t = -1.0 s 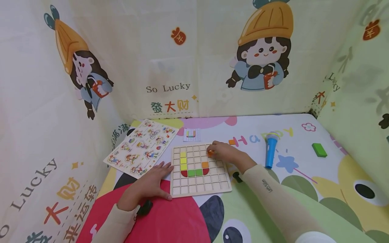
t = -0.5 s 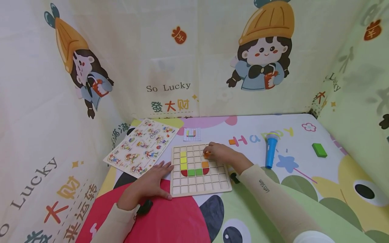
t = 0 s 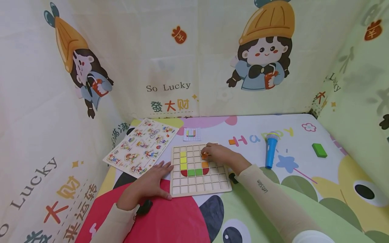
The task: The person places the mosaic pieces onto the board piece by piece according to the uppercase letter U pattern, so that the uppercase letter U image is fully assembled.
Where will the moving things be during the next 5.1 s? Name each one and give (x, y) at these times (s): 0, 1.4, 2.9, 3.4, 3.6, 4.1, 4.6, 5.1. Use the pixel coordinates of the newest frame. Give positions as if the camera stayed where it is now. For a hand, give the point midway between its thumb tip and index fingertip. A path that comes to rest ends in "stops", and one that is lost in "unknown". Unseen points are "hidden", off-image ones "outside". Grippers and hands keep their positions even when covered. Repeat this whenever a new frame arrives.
orange square mosaic tile: (232, 142) (232, 142) (232, 142) (232, 141) (232, 141) (231, 141) (228, 143) (221, 144)
right hand: (202, 159) (201, 160) (230, 145) (232, 143) (231, 143) (231, 143) (228, 144) (219, 146)

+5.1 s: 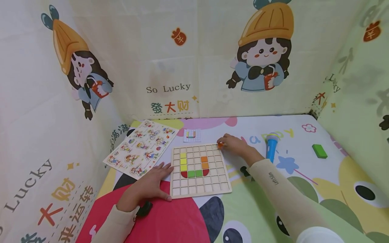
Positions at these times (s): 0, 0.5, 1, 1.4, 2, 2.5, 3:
orange square mosaic tile: (221, 145) (213, 147) (208, 148) (205, 150) (203, 152) stops
right hand: (219, 147) (212, 150) (206, 152) (202, 153) (200, 155) stops

